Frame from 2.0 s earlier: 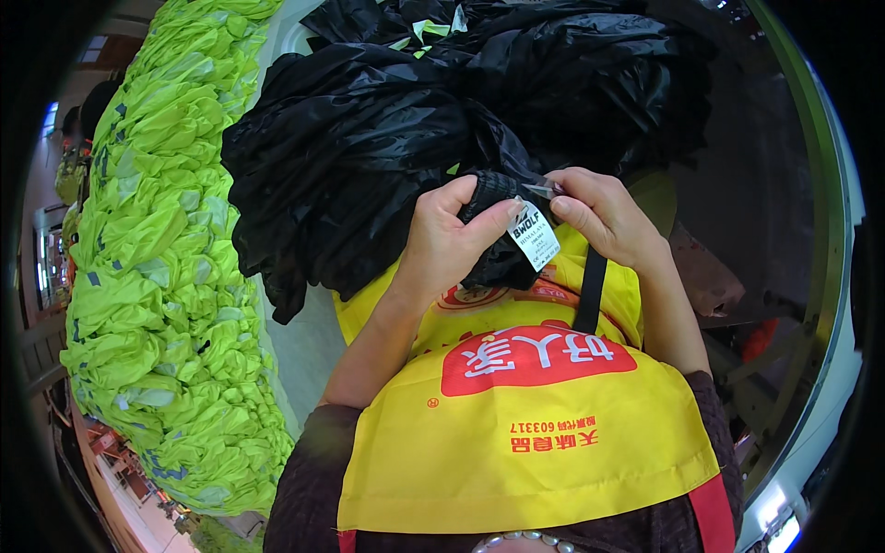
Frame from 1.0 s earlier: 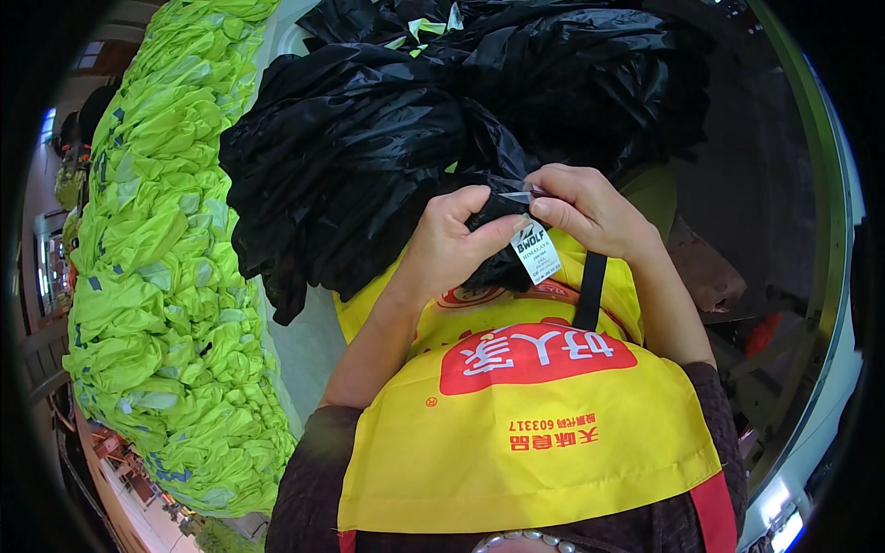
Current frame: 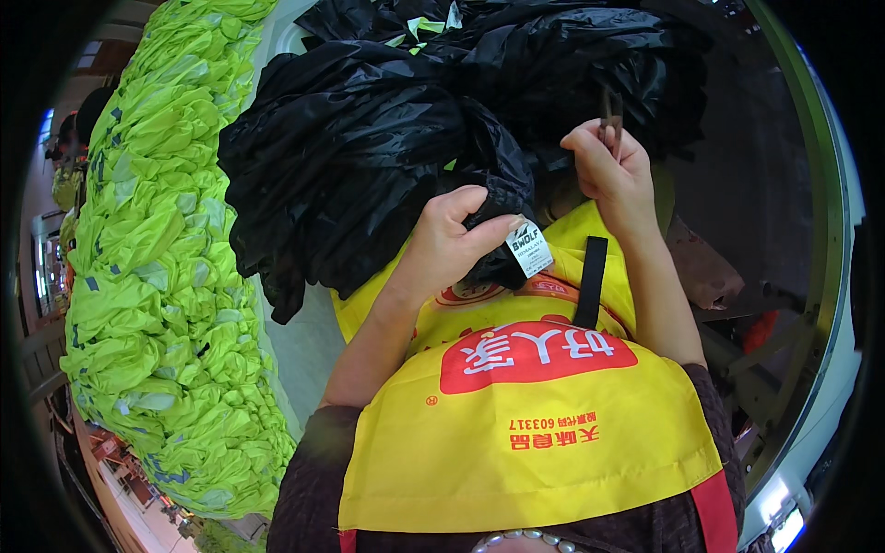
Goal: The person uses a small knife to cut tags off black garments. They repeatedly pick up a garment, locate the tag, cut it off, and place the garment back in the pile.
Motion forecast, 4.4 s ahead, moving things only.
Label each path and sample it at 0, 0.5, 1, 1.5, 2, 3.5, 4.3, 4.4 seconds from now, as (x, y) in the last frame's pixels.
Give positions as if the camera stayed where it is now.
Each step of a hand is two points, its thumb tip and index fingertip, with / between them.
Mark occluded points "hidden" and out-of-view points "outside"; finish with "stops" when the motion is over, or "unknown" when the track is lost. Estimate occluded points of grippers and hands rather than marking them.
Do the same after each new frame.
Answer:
metal thread snips: (611, 122) (512, 197) (505, 194) (523, 169) (552, 152) (604, 228) (499, 171) (493, 167)
black elastic-waist pants with white tag: (501, 205) (497, 216) (499, 217) (498, 214) (497, 211) (462, 202) (449, 217) (451, 218)
left hand: (506, 227)/(503, 218) (509, 234)/(510, 217) (506, 236)/(511, 221) (501, 233)/(507, 218) (499, 230)/(500, 218) (365, 178)/(356, 157) (416, 194)/(409, 171) (422, 193)/(413, 169)
right hand: (578, 140)/(566, 146) (521, 204)/(524, 200) (516, 200)/(528, 204) (502, 191)/(501, 193) (528, 178)/(528, 185) (595, 230)/(590, 227) (481, 200)/(483, 167) (468, 202)/(469, 171)

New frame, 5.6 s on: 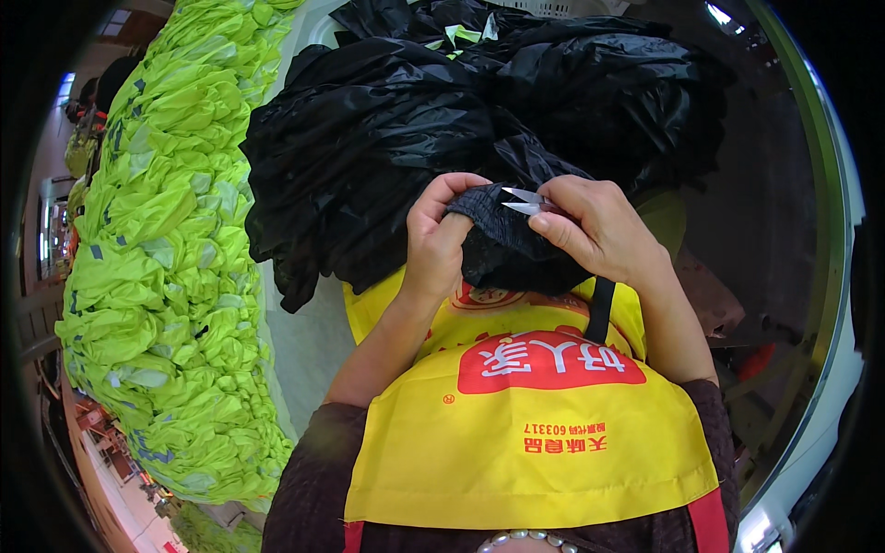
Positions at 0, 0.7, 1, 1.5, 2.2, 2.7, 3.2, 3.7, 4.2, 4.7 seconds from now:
metal thread snips: (536, 203) (541, 206) (541, 216) (587, 179) (493, 272) (667, 123) (716, 77) (696, 104) (720, 138) (747, 185)
black elastic-waist pants with white tag: (506, 232) (514, 238) (523, 242) (530, 233) (364, 327) (389, 185) (366, 135) (370, 106) (370, 106) hidden
black elastic-waist pants with white tag: hidden hidden hidden hidden hidden hidden (623, 63) (668, 69) (659, 249) (507, 132)
left hand: (468, 207)/(485, 182) (491, 222)/(497, 164) (497, 229)/(509, 169) (488, 226)/(502, 171) (249, 325)/(241, 280) (410, 280)/(398, 254) (328, 173)/(321, 161) (417, 159)/(427, 157) (624, 257)/(635, 218) (464, 159)/(475, 144)
right hand: (536, 223)/(550, 214) (540, 224)/(557, 224) (544, 229)/(555, 231) (580, 209)/(573, 212) (445, 308)/(425, 256) (363, 219)/(355, 212) (692, 62)/(708, 87) (661, 115)/(663, 106) (596, 303)/(579, 283) (713, 183)/(692, 171)

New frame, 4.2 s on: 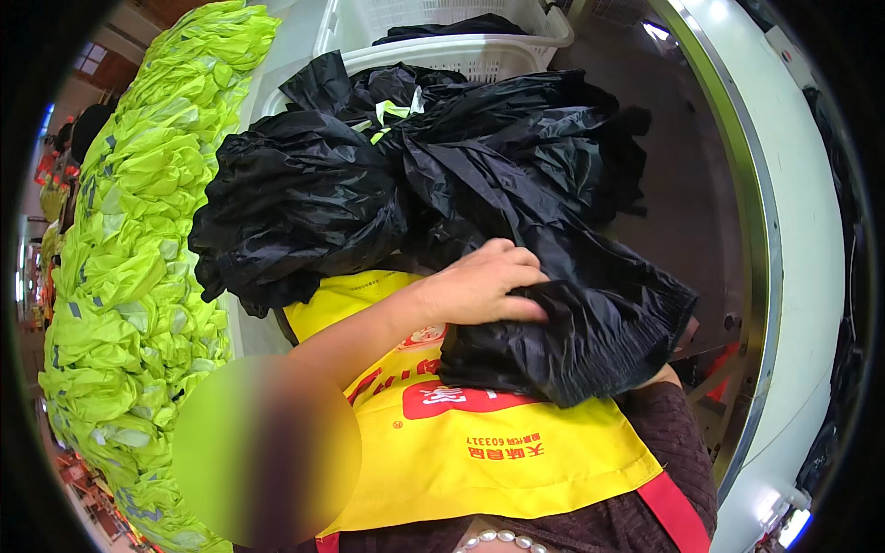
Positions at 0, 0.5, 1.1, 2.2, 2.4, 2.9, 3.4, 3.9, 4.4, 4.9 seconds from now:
metal thread snips: (612, 188) (634, 231) (520, 194) (475, 226) (463, 233) (461, 205) (512, 212) (503, 199) (519, 192) (506, 203)
black elastic-waist pants with white tag: (567, 297) (427, 209) (456, 233) (408, 279) (402, 280) (445, 279) (449, 284) (456, 281) (466, 278) (465, 286)
left hand: (530, 313)/(539, 276) (392, 241)/(401, 224) (384, 237)/(376, 199) (379, 263)/(367, 244) (366, 271)/(360, 267) (407, 304)/(412, 295) (398, 293)/(405, 280) (422, 323)/(427, 309) (434, 329)/(440, 314) (443, 339)/(448, 326)
right hand: (517, 353)/(499, 337) (597, 239)/(578, 231) (475, 211)/(499, 122) (447, 276)/(451, 258) (441, 264)/(444, 257) (443, 232)/(451, 230) (492, 233)/(484, 227) (468, 221)/(467, 219) (487, 212)/(485, 209) (475, 227)/(473, 224)

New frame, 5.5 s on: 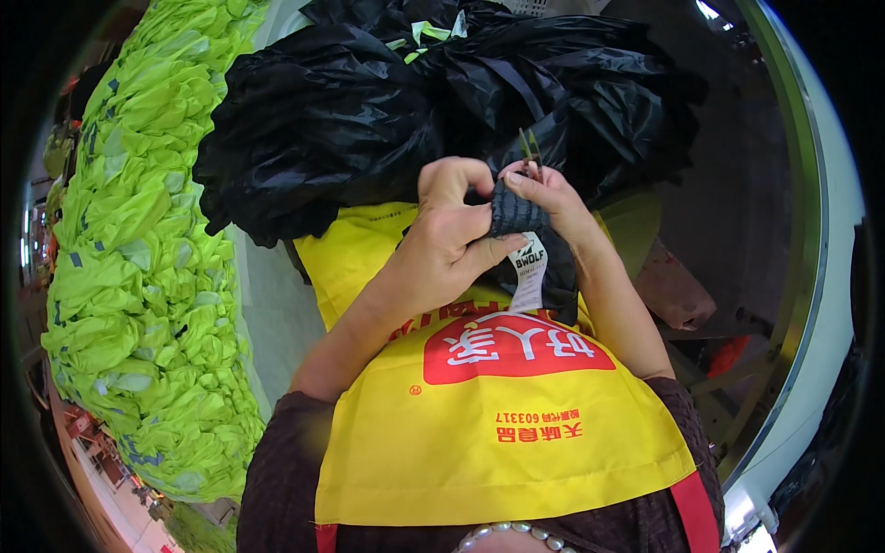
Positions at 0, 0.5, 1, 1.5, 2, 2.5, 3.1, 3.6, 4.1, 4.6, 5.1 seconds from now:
metal thread snips: (532, 159) (581, 187) (554, 231) (593, 143) (561, 213) (551, 219) (552, 188) (543, 193) (572, 177) (536, 216) (526, 206)
black elastic-waist pants with white tag: (526, 218) (522, 214) (513, 213) (517, 218) (518, 223) (519, 228) (524, 217) (510, 219) (519, 227) (528, 239) (526, 240)
left hand: (515, 239)/(511, 217) (532, 247)/(511, 220) (522, 243)/(500, 221) (524, 247)/(510, 226) (522, 253)/(518, 222) (523, 253)/(520, 226) (529, 255)/(534, 223) (524, 243)/(518, 216) (519, 253)/(516, 239) (517, 264)/(519, 239) (525, 274)/(525, 256)
right hand: (507, 180)/(499, 182) (548, 204)/(526, 184) (535, 206)/(541, 195) (563, 154)/(561, 162) (551, 229)/(557, 211) (544, 236)/(552, 214) (522, 217)/(531, 177) (509, 186)/(524, 181) (574, 174)/(548, 180) (546, 225)/(531, 215) (542, 206)/(531, 209)

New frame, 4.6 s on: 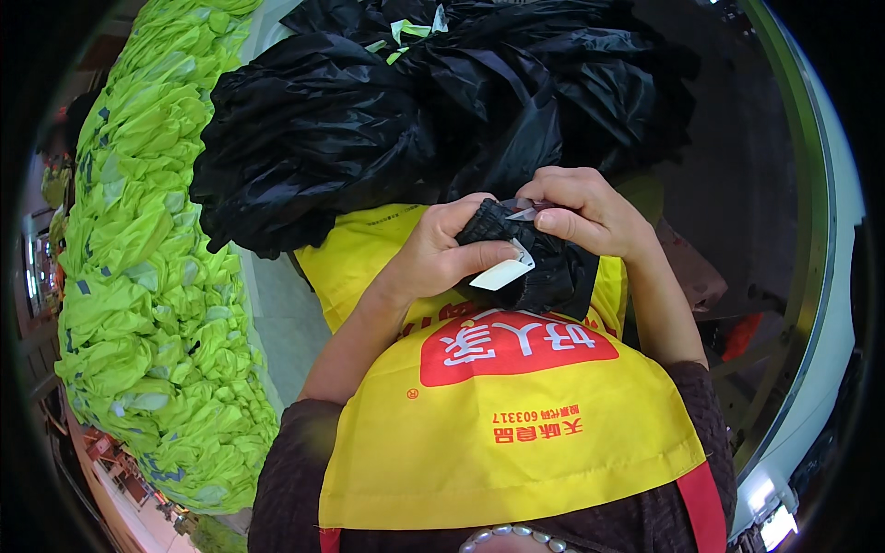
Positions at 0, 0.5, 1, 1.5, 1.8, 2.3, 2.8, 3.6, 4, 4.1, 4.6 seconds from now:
metal thread snips: (530, 210) (518, 200) (515, 225) (547, 167) (530, 209) (539, 189) (572, 151) (434, 201) (454, 138) (461, 140) (498, 120)
black elastic-waist pants with white tag: (523, 235) (521, 236) (531, 267) (524, 230) (527, 241) (521, 238) (512, 228) (375, 233) (405, 234) (415, 231) (472, 211)
left hand: (513, 262)/(514, 235) (522, 271)/(521, 252) (519, 253)/(526, 226) (523, 240)/(520, 230) (523, 247)/(525, 229) (521, 252)/(529, 228) (490, 248)/(493, 226) (291, 227)/(292, 202) (343, 264)/(353, 242) (361, 263)/(371, 243) (437, 247)/(446, 233)
right hand: (540, 219)/(525, 209) (534, 200)/(525, 203) (526, 219)/(504, 198) (546, 186)/(552, 180) (536, 226)/(541, 201) (524, 218)/(528, 190) (538, 154)/(540, 159) (398, 219)/(401, 195) (443, 161)/(452, 175) (446, 162)/(453, 175) (488, 142)/(486, 153)

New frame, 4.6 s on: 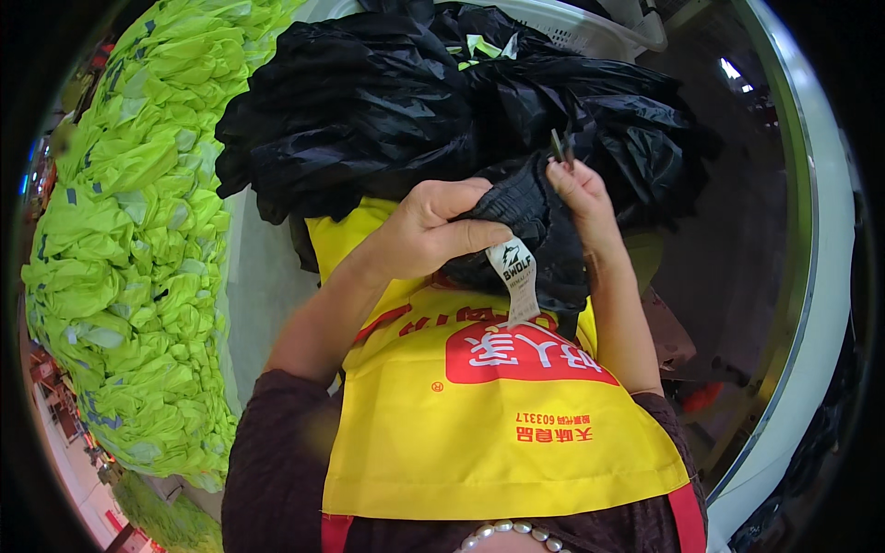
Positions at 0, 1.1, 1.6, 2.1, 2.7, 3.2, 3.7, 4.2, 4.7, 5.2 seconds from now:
metal thread snips: (564, 152) (588, 190) (570, 231) (550, 229) (555, 209) (613, 157) (584, 242) (479, 278) (510, 208) (549, 170)
black elastic-waist pants with white tag: (530, 221) (547, 234) (548, 238) (551, 252) (554, 268) (541, 247) (501, 218) (495, 209) (514, 268) (509, 243)
left hand: (501, 242)/(512, 233) (524, 239)/(522, 229) (529, 242)/(530, 236) (529, 260)/(539, 249) (525, 264)/(530, 250) (515, 264)/(518, 250) (437, 176)/(441, 158) (455, 180)/(477, 173) (471, 243)/(493, 192) (480, 235)/(484, 183)
right hand: (551, 168)/(545, 177) (550, 191)/(546, 187) (586, 231)/(568, 236) (568, 233)/(556, 229) (534, 230)/(530, 222) (596, 166)/(585, 179) (544, 239)/(548, 226) (473, 280)/(466, 263) (494, 211)/(494, 195) (518, 180)/(521, 176)

